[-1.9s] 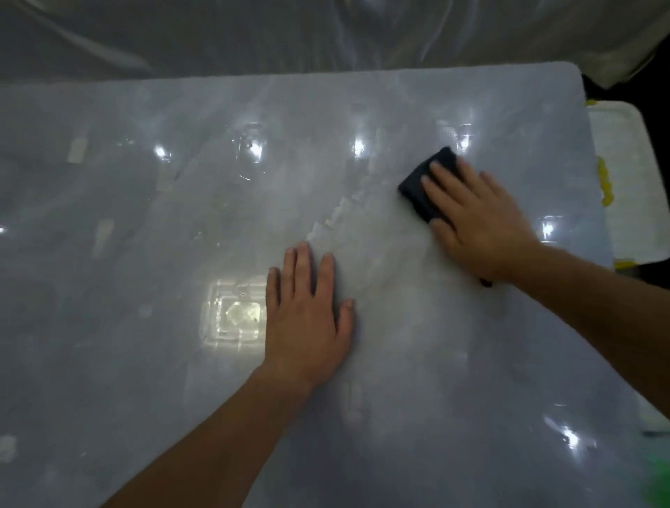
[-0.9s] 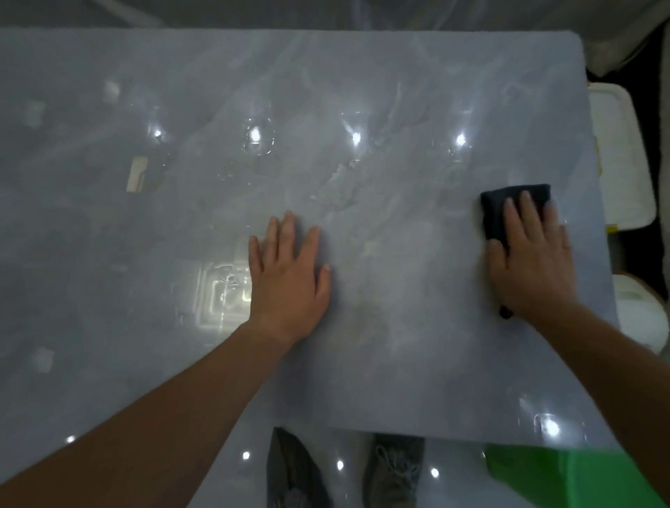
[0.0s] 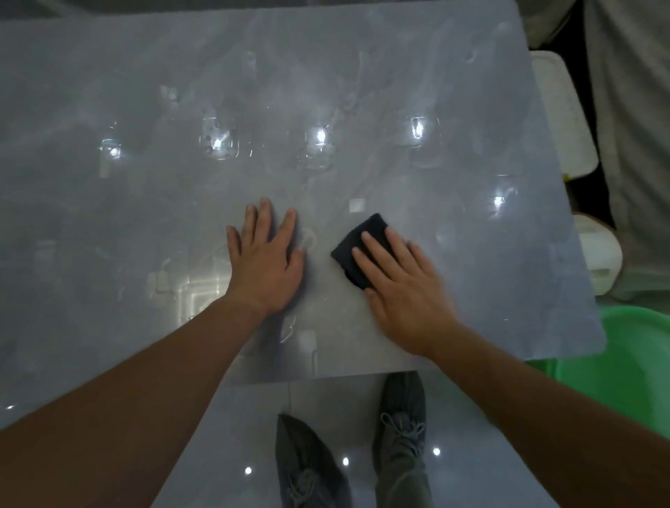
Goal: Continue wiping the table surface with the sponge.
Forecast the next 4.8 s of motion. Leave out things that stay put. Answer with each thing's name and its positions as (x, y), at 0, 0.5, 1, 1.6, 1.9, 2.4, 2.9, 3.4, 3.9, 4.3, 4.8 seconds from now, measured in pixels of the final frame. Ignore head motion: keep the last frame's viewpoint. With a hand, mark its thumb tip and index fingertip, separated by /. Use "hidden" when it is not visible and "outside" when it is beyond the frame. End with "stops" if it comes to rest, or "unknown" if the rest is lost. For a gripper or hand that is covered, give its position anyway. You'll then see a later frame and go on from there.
dark folded cleaning cloth: (367, 253) (361, 268) (364, 281) (519, 275) (552, 194) (510, 277) (333, 209) (301, 244) (253, 264) (280, 256) (308, 176)
left hand: (297, 244)/(288, 207) (260, 269)/(276, 250) (287, 274)/(289, 250) (409, 291)/(372, 248) (411, 290)/(373, 249) (373, 282)/(352, 247) (200, 308)/(200, 277) (191, 314)/(197, 278) (184, 305)/(196, 276) (192, 299)/(191, 273) (199, 243)/(186, 201)
right hand: (371, 287)/(363, 249) (360, 306)/(355, 265) (356, 322)/(354, 278) (515, 312)/(507, 271) (533, 212)/(545, 178) (489, 306)/(501, 265) (330, 235)/(329, 195) (308, 275)/(298, 237) (252, 295)/(246, 260) (291, 287)/(276, 254) (300, 202)/(303, 168)

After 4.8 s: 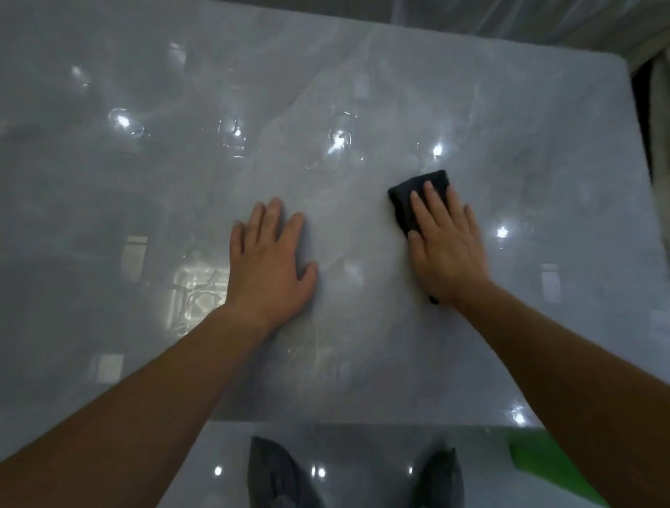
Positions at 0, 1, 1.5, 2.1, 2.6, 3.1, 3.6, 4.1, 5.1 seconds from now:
dark folded cleaning cloth: (423, 205) (398, 100) (332, 107) (361, 93) (428, 72) (372, 50) (447, 48) (442, 39) (262, 28)
left hand: (312, 262)/(297, 214) (317, 219)/(290, 188) (322, 210)/(266, 158) (287, 136)/(271, 120) (311, 118)/(286, 89) (301, 109)/(287, 94) (351, 94)/(332, 66) (352, 96)/(336, 76) (197, 90)/(187, 63)
right hand: (412, 231)/(415, 195) (393, 123)/(389, 95) (341, 133)/(322, 110) (360, 118)/(348, 91) (412, 89)/(421, 62) (360, 75)/(362, 46) (429, 63)/(441, 38) (428, 54)/(435, 29) (262, 50)/(259, 26)

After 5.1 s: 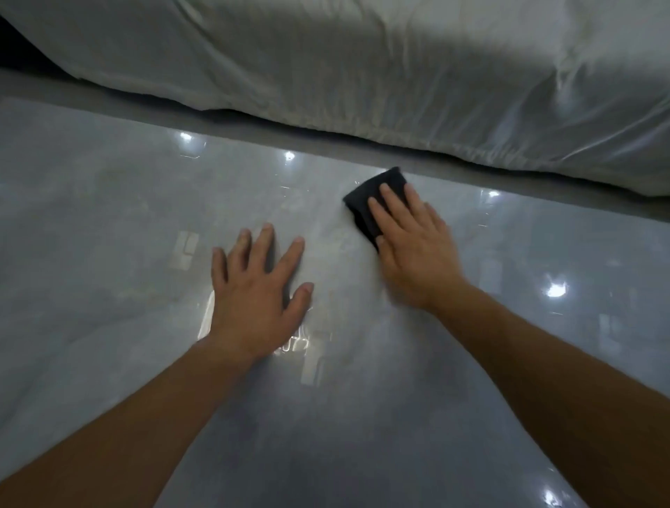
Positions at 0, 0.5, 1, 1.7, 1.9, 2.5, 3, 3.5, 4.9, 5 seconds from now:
dark folded cleaning cloth: (382, 207) (330, 193) (281, 282) (344, 203) (369, 248) (329, 392) (328, 445) (268, 429) (315, 390) (287, 462)
left hand: (306, 285)/(296, 241) (247, 286)/(233, 250) (215, 292)/(209, 254) (217, 304)/(210, 258) (231, 330)/(227, 286) (252, 432)/(241, 377) (251, 441)/(228, 377) (165, 432)/(150, 362) outside/(198, 454) outside/(205, 466)
right hand: (381, 236)/(377, 199) (336, 224)/(324, 187) (302, 309)/(274, 281) (345, 227)/(341, 188) (371, 286)/(363, 245) (355, 428)/(317, 397) (351, 495)/(313, 458) (270, 477)/(253, 428) (307, 431)/(307, 373) outside/(278, 454)

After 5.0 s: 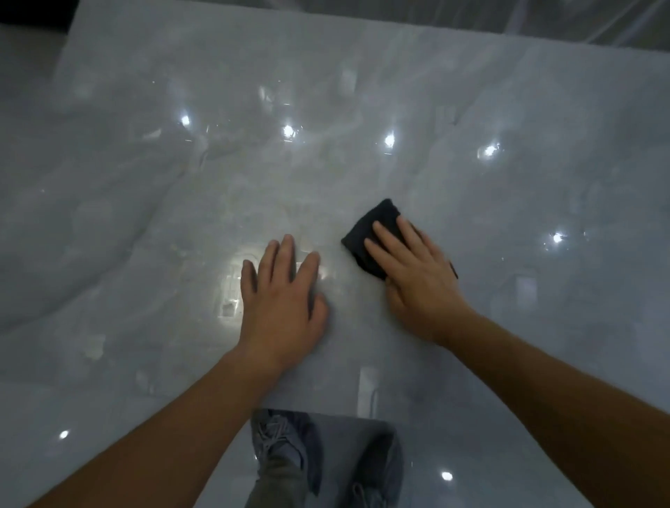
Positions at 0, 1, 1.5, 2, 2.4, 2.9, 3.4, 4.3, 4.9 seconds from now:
dark folded cleaning cloth: (381, 241) (428, 312) (345, 314) (377, 311) (443, 295) (377, 326) (314, 286) (363, 335) (429, 283)
left hand: (319, 294)/(313, 255) (309, 320)/(309, 277) (278, 317)/(279, 278) (266, 327)/(270, 293) (304, 336)/(301, 295) (292, 330)/(302, 294) (216, 315)/(228, 285) (343, 302)/(340, 293) (241, 327)/(236, 292)
right hand: (391, 280)/(371, 241) (435, 354)/(420, 307) (322, 350)/(330, 303) (356, 353)/(362, 305) (437, 334)/(434, 291) (386, 370)/(371, 327) (312, 327)/(303, 283) (378, 328)/(388, 326) (398, 303)/(420, 263)

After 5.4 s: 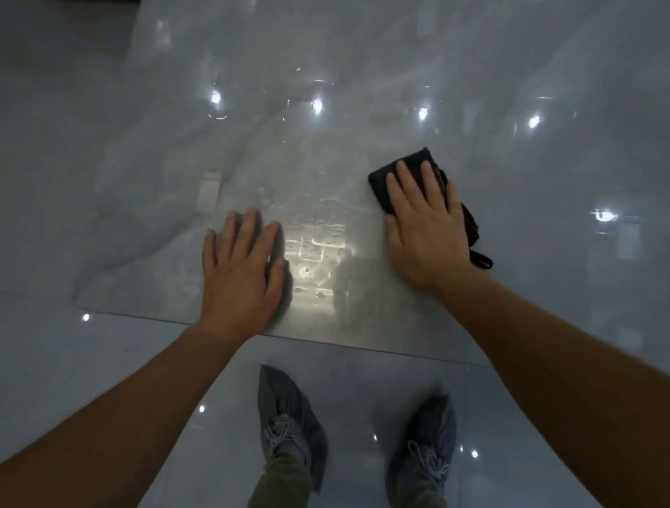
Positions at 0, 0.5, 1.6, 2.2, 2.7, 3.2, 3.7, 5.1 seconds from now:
dark folded cleaning cloth: (412, 191) (343, 220) (332, 193) (356, 84) (381, 43) outside outside outside
left hand: (279, 258)/(272, 224) (266, 258)/(261, 221) (235, 204)/(229, 168) (265, 108)/(252, 73) (294, 57)/(278, 18) (300, 52)/(285, 21) (291, 49)/(286, 27) (186, 55)/(176, 33)
right hand: (390, 216)/(395, 177) (337, 253)/(322, 218) (322, 229)/(312, 197) (346, 117)/(337, 89) (367, 73)/(361, 50) (371, 19)/outside outside (195, 16)/outside

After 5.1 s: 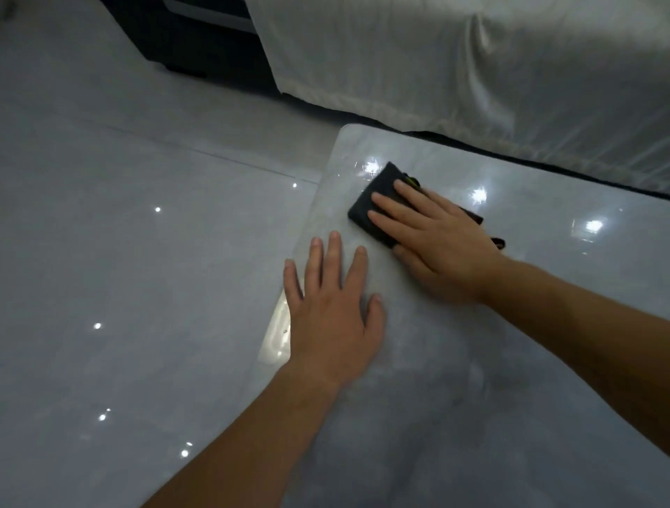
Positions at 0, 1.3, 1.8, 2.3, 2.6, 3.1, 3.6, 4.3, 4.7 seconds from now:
dark folded cleaning cloth: (395, 207) (448, 329) (382, 203) (330, 344) (323, 306) (379, 350) outside outside outside
left hand: (374, 293)/(357, 247) (344, 338)/(333, 296) (328, 444)/(304, 379) (297, 506)/(281, 435) (277, 492)/(275, 439) (287, 504)/(291, 452) outside/(272, 503) outside outside
right hand: (394, 245)/(371, 211) (433, 378)/(418, 327) (359, 228)/(362, 188) (348, 365)/(321, 323) (311, 348)/(301, 298) (387, 395)/(361, 346) outside outside outside

